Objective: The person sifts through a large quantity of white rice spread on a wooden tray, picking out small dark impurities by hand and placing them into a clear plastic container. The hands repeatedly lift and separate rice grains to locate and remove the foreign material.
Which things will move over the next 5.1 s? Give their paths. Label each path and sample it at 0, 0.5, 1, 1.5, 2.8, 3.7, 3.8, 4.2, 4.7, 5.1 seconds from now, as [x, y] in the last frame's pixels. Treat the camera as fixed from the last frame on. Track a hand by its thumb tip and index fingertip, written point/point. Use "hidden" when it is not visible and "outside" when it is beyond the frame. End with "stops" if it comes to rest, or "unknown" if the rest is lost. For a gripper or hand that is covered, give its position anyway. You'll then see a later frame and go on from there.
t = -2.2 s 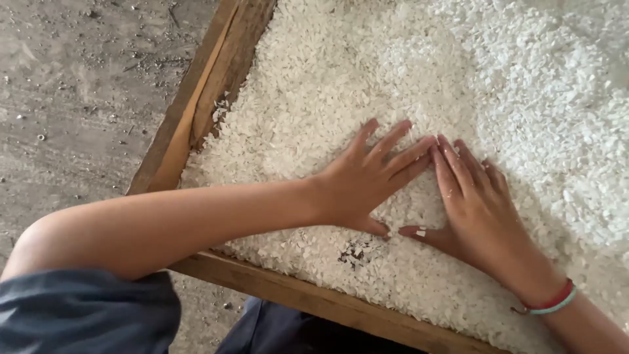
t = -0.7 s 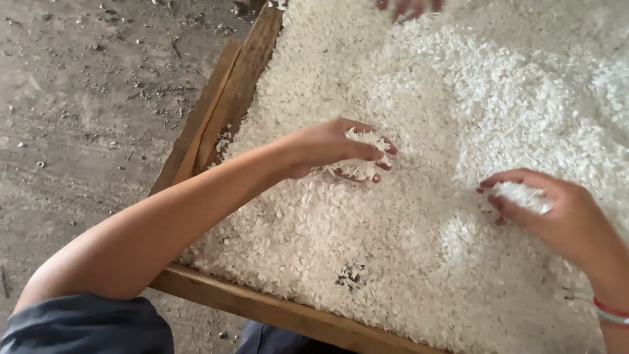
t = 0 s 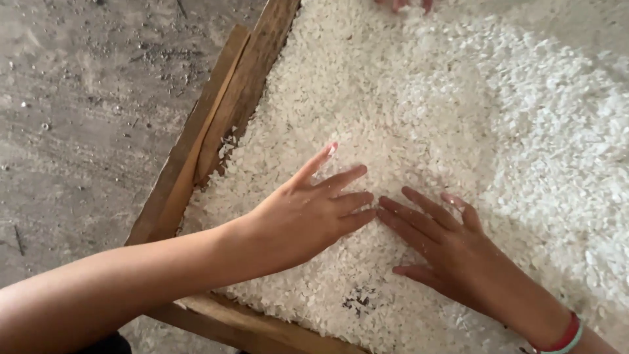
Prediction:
small dark impurity: hidden hidden hidden [369, 196] [369, 196] [360, 223] [354, 229] hidden hidden hidden
handful of white rice: hidden hidden hidden hidden hidden [396, 219] [397, 221] [413, 235] [434, 267] [439, 271]
left hand: [328, 227]/[374, 216] [315, 238]/[368, 229] [345, 238]/[371, 210] [348, 242]/[368, 210] [347, 242]/[369, 211] [344, 227]/[362, 205] [347, 226]/[354, 207] [352, 221]/[367, 203] [355, 229]/[368, 212] [355, 227]/[367, 209]
right hand: [399, 272]/[381, 212] [393, 250]/[378, 201] [406, 251]/[400, 213] [408, 253]/[388, 213] [411, 218]/[401, 187] [397, 203]/[414, 222] [406, 202]/[373, 203] [414, 232]/[396, 204] [415, 278]/[404, 246] [471, 238]/[418, 241]

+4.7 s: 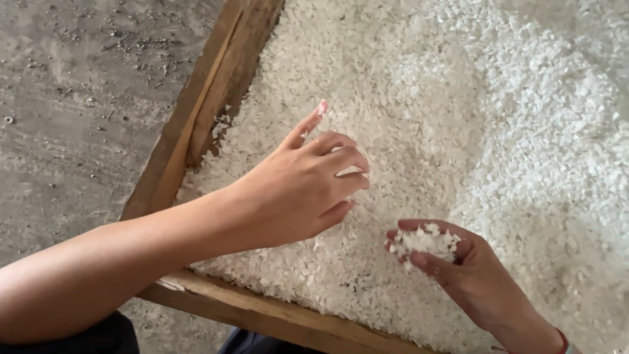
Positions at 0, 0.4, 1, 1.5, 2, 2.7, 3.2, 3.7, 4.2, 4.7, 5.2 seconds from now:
small dark impurity: hidden hidden hidden hidden hidden hidden [460, 294] [493, 321] [546, 351] outside outside
handful of white rice: [425, 244] [430, 246] [437, 254] [458, 259] hidden hidden hidden hidden hidden hidden hidden
left hand: [350, 206]/[362, 190] [350, 204]/[361, 187] [348, 204]/[361, 187] [346, 205]/[356, 186] [351, 208]/[362, 191] [347, 214]/[363, 192] [346, 211]/[362, 192] [399, 278]/[412, 280] [494, 326]/[486, 315] outside outside
right hand: [407, 254]/[395, 226] [460, 212]/[409, 219] [461, 228]/[413, 230] [473, 248]/[450, 230] [477, 320]/[451, 308] [461, 312]/[448, 298] [456, 310]/[448, 295] [456, 311]/[465, 306] [471, 313]/[475, 309] [553, 344]/[564, 344] outside

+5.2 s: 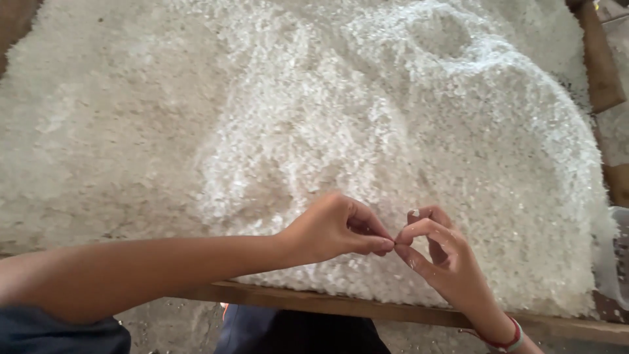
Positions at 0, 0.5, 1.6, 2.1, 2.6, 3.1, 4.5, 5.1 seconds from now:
small dark impurity: [395, 244] [480, 250] hidden hidden hidden hidden hidden hidden
small dark impurity: hidden hidden hidden hidden hidden hidden [239, 169] [460, 153]
handful of white rice: hidden hidden hidden [227, 184] [249, 161] [278, 157] hidden hidden
left hand: [392, 251]/[391, 247] [418, 248]/[433, 256] [233, 119]/[204, 135] [159, 125]/[160, 114] [143, 149]/[170, 157] [191, 201]/[211, 198] [183, 215]/[209, 191] [187, 172]/[206, 158]
right hand: [397, 249]/[399, 247] [485, 253]/[486, 256] [503, 211]/[497, 199] [221, 230]/[211, 161] [249, 133]/[235, 141] [269, 168]/[275, 133] [258, 170]/[240, 159] [457, 155]/[462, 153]

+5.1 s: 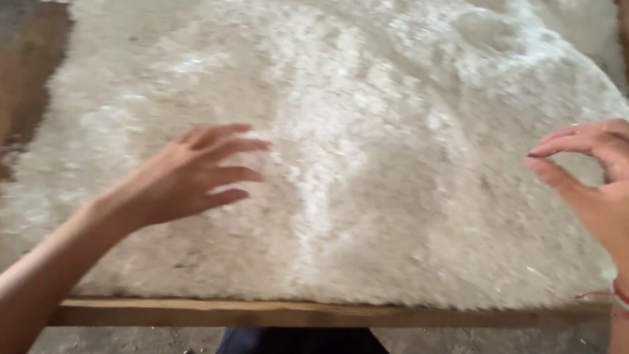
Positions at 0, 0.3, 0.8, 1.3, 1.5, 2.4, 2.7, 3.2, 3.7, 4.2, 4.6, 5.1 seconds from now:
small dark impurity: [531, 154] outside outside hidden hidden hidden hidden hidden hidden hidden hidden hidden
handful of white rice: hidden hidden hidden hidden hidden [401, 143] [408, 151] [417, 155] [471, 153] hidden hidden hidden
handful of white rice: hidden hidden hidden hidden hidden hidden hidden hidden hidden [377, 181] [300, 181] [261, 160]
left hand: [249, 196]/[264, 179] [329, 196]/[373, 180] [405, 202]/[433, 186] [406, 180]/[399, 165] [377, 159]/[378, 149] [308, 213]/[308, 215] [308, 224]/[309, 224] [308, 227]/[311, 223] [315, 225]/[329, 213] [379, 219]/[415, 175] [308, 194]/[320, 180] [269, 145]/[277, 141]
right hand: [527, 157]/[533, 154] outside outside [615, 211]/[612, 200] [458, 227]/[478, 150] [406, 174]/[394, 112] [413, 176]/[415, 111] [433, 167]/[436, 114] [444, 160]/[435, 145] [458, 148]/[463, 118] [430, 149]/[426, 136] [406, 166]/[398, 150]

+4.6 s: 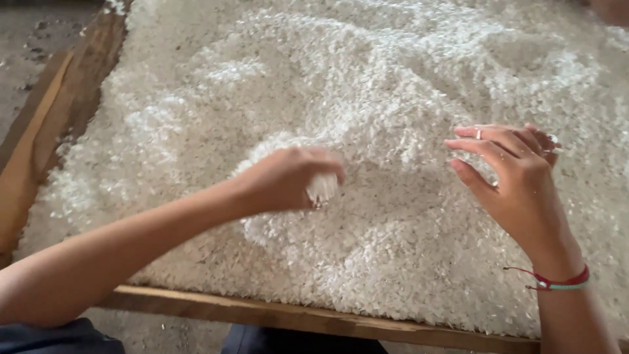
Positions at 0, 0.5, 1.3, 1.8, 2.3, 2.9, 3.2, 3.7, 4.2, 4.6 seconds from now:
small dark impurity: hidden hidden hidden hidden [344, 191] [357, 190] [363, 195] [302, 216] [298, 220] [312, 221]
handful of white rice: [320, 187] [284, 164] hidden hidden hidden hidden hidden hidden hidden hidden
left hand: [328, 200]/[340, 186] [293, 149]/[300, 147] [310, 201]/[313, 155] [310, 246]/[323, 184] [313, 249]/[320, 184] [312, 248]/[319, 183] [311, 225]/[322, 173] [297, 181]/[344, 213] [294, 184]/[336, 208] [297, 186]/[338, 207]
right hand: [455, 161]/[451, 148] [429, 177]/[421, 161] [407, 196]/[398, 177] [348, 205]/[341, 190] [352, 201]/[346, 192] [367, 200]/[362, 192] [369, 202]/[368, 203] [316, 216]/[307, 207] [332, 225]/[300, 202] [331, 240]/[317, 225]

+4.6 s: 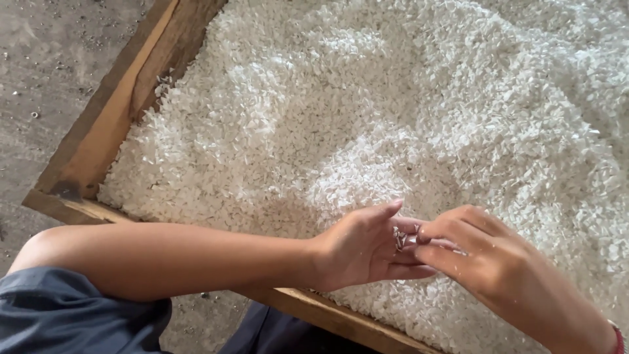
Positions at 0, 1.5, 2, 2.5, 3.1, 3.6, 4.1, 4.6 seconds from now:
small dark impurity: [413, 243] outside hidden hidden hidden hidden hidden hidden
handful of white rice: hidden hidden hidden hidden [556, 172] [445, 130] [394, 129] [244, 63]
right hand: [431, 271]/[420, 251] outside outside outside outside outside [595, 268]/[586, 263] [553, 243]/[542, 232]

